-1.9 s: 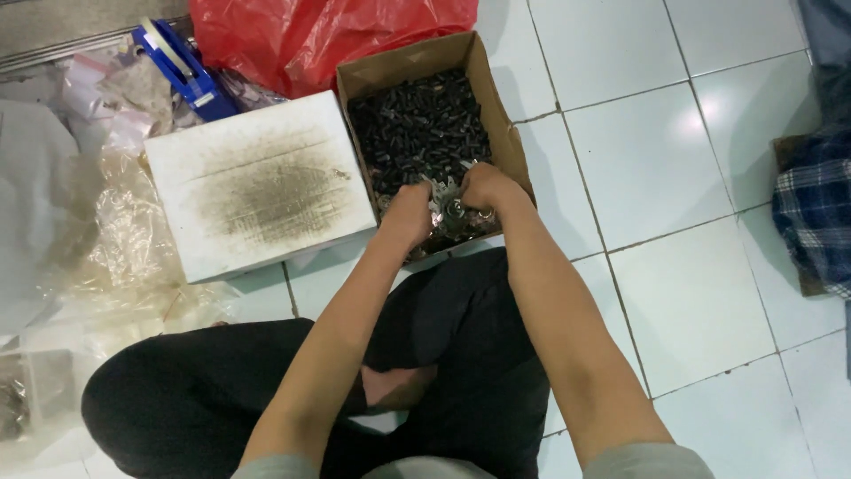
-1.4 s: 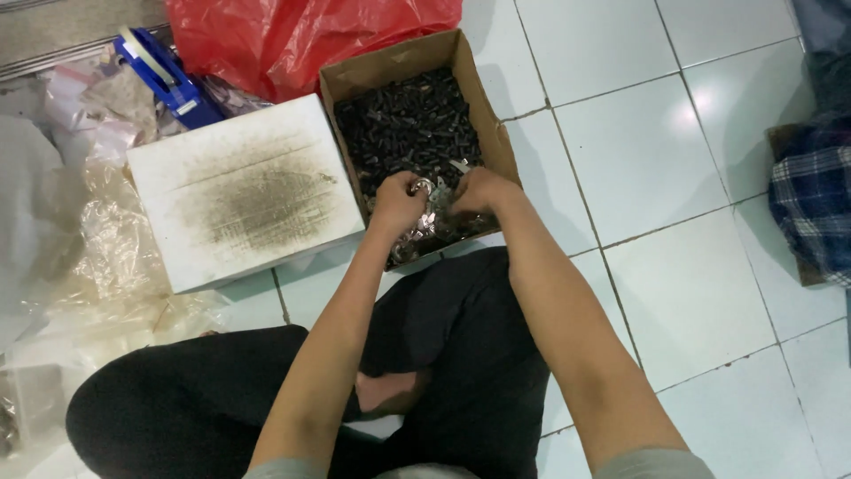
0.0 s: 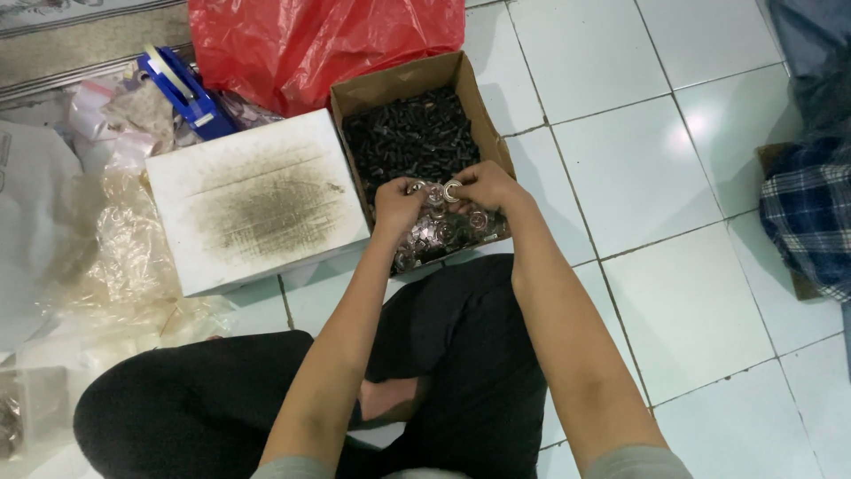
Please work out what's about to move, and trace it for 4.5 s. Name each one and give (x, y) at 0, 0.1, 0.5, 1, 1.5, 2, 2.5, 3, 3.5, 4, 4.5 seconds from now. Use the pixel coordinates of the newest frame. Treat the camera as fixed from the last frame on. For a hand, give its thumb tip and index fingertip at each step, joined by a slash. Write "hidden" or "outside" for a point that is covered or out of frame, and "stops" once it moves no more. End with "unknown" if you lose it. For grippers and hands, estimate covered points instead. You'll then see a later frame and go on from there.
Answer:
bunch of round metal discs: (433, 192) (432, 193) (420, 187) (413, 187) (423, 190) (415, 191) (428, 194) (431, 187) (297, 185) (278, 181) (262, 182)
left hand: (428, 189)/(424, 184) (427, 190)/(421, 185) (424, 184)/(414, 179) (418, 184)/(411, 177) (442, 188)/(431, 182) (431, 191)/(422, 183) (436, 192)/(430, 183) (444, 192)/(437, 176) (295, 193)/(290, 177) (247, 192)/(249, 173) (232, 187)/(223, 152)
right hand: (446, 193)/(447, 188) (448, 196)/(450, 188) (450, 203)/(450, 187) (456, 197)/(466, 185) (466, 198)/(466, 192) (474, 226)/(484, 216) (464, 200)/(469, 193) (443, 192)/(448, 180) (313, 181)/(312, 173) (300, 172)/(288, 139) (267, 236)/(265, 192)

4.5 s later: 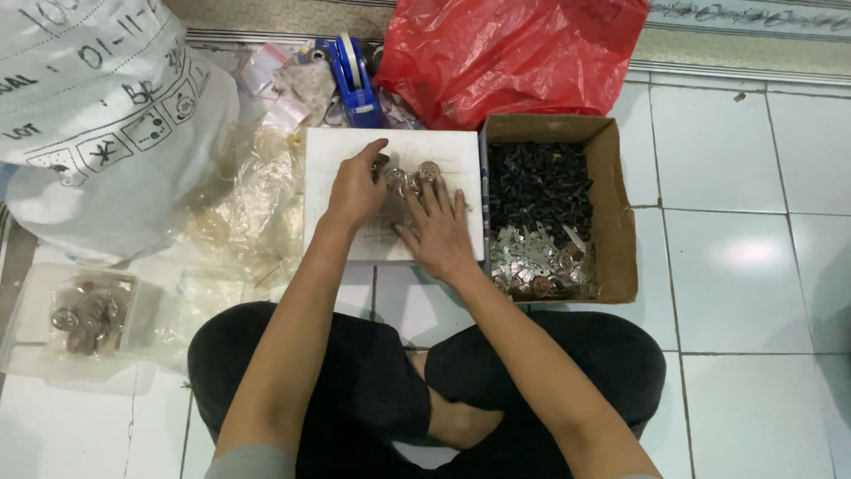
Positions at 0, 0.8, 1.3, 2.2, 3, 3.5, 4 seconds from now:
bunch of round metal discs: hidden hidden hidden (550, 248) (539, 236) (539, 234) (547, 242)
left hand: (380, 173)/(384, 141) (392, 230)/(404, 195) (478, 246)/(487, 238) (551, 258)/(551, 242) (545, 240)/(549, 231) (548, 242)/(546, 227) (541, 239)/(541, 228)
right hand: (395, 225)/(404, 186) (412, 223)/(413, 186) (524, 227)/(520, 217) (556, 254)/(555, 250) (570, 256)/(570, 249) (543, 283)/(562, 263) (561, 248)/(563, 252)

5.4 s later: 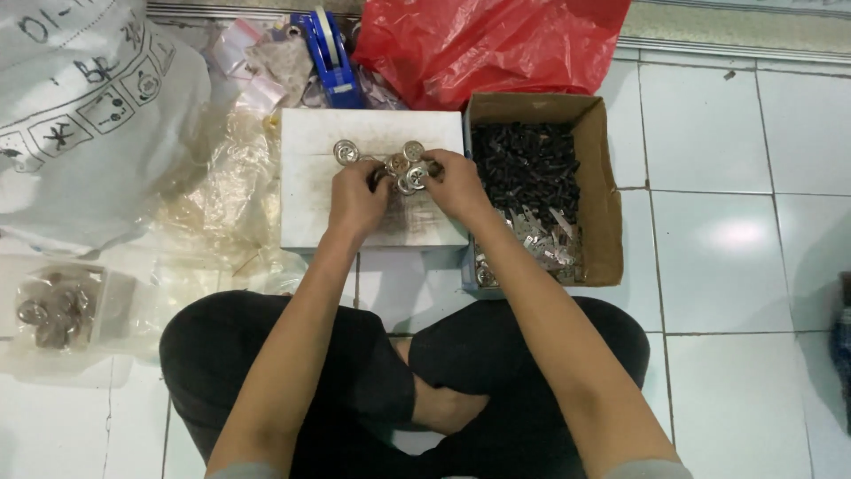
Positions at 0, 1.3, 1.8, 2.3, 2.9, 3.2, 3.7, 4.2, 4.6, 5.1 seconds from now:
bunch of round metal discs: hidden hidden hidden hidden (524, 199) (508, 197) (512, 197) (488, 185) (410, 196) (399, 188)
left hand: (389, 180)/(384, 167) (494, 254)/(496, 261) (507, 244)/(506, 246) (537, 234)/(541, 222) (530, 193)/(529, 187) (516, 192)/(513, 185) (514, 193)/(517, 184) (492, 185)/(486, 177) (394, 197)/(399, 181) (380, 189)/(387, 158)
right hand: (424, 176)/(420, 153) (524, 262)/(529, 264) (539, 245)/(536, 245) (538, 233)/(535, 238) (541, 216)/(542, 207) (520, 247)/(522, 243) (540, 224)/(538, 223) (506, 180)/(508, 176) (420, 184)/(426, 179) (430, 171)/(419, 150)

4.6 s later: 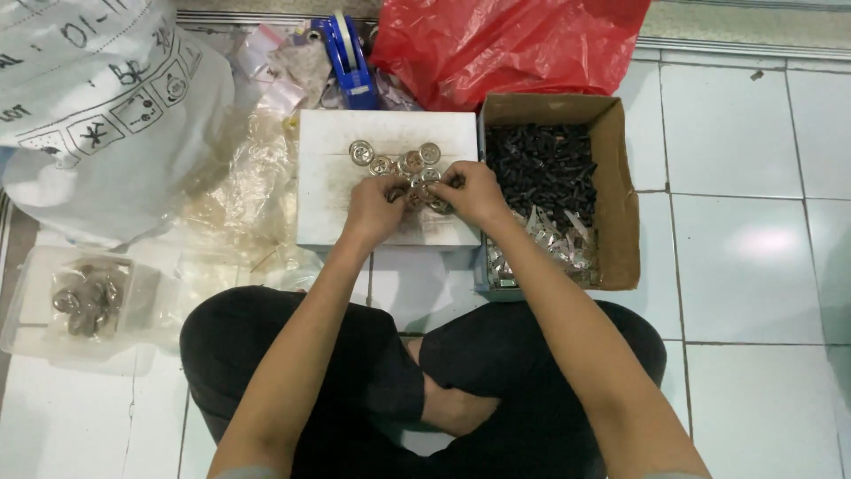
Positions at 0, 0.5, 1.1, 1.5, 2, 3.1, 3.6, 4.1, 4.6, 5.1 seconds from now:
bunch of round metal discs: hidden hidden hidden hidden hidden (546, 212) (543, 192) (539, 184) (463, 154) (403, 159)
left hand: (407, 199)/(412, 183) (393, 191)/(401, 160) (389, 180)/(390, 155) (509, 204)/(520, 200) (524, 202)/(522, 194) (515, 206)/(515, 217) (542, 192)/(544, 185) (546, 185)/(537, 185) (467, 154)/(463, 137) (390, 157)/(389, 142)
right hand: (433, 187)/(439, 181) (443, 173)/(432, 153) (498, 229)/(492, 218) (498, 228)/(499, 218) (533, 203)/(529, 199) (557, 215)/(555, 211) (556, 189)/(554, 191) (551, 181)/(556, 182) (476, 154)/(478, 151) (417, 154)/(417, 143)

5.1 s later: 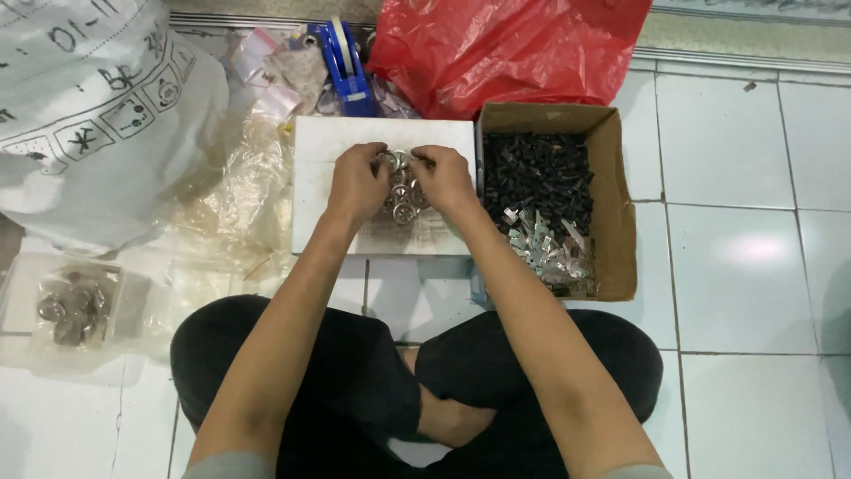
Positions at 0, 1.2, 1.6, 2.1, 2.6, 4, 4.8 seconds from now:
bunch of round metal discs: (398, 164) (378, 158) (387, 158) stops
small clear plastic bag: hidden hidden (265, 145) (251, 133) (323, 91) (375, 291) (392, 250)
left hand: (384, 162)/(384, 146) (362, 211)/(350, 187) (238, 172)/(214, 160) (207, 165)/(221, 161) (257, 178)/(265, 173) (371, 292)/(377, 281) (351, 258)/(362, 252)
right hand: (412, 159)/(413, 148) (372, 196)/(378, 154) (277, 133)/(274, 108) (260, 112)/(257, 110) (363, 88)/(356, 81) (380, 325)/(382, 289) (401, 279)/(393, 258)

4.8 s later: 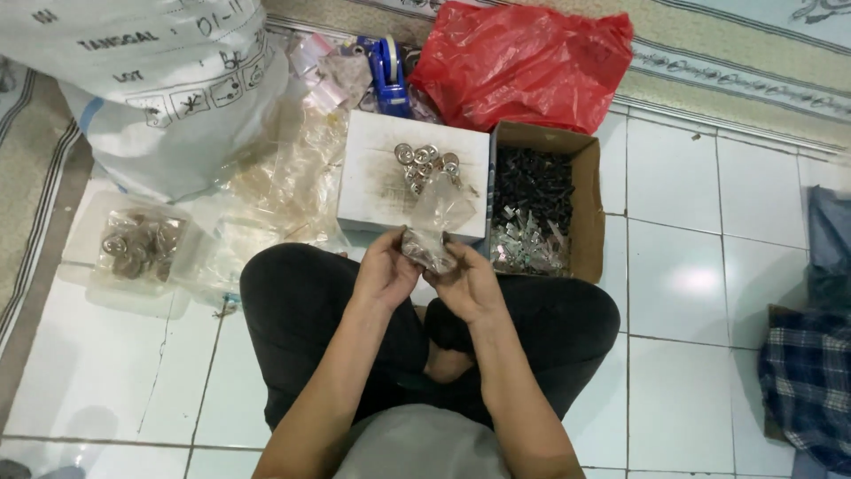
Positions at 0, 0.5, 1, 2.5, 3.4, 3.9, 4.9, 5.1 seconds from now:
small clear plastic bag: (436, 224) (435, 222) (450, 226) (431, 208) (429, 207) (429, 205) (426, 196) (410, 186)
left hand: (405, 227)/(411, 224) (421, 256)/(419, 233) (427, 256)/(424, 248) (411, 225)/(412, 209) (417, 220)/(416, 216) (412, 232)/(412, 213) (402, 184)/(405, 182) (386, 171)/(384, 169)
right hand: (445, 244)/(438, 229) (456, 251)/(474, 213) (472, 238)/(480, 225) (440, 237)/(443, 228) (428, 232)/(448, 194) (442, 224)/(449, 188) (455, 200)/(454, 195) (432, 206)/(467, 167)

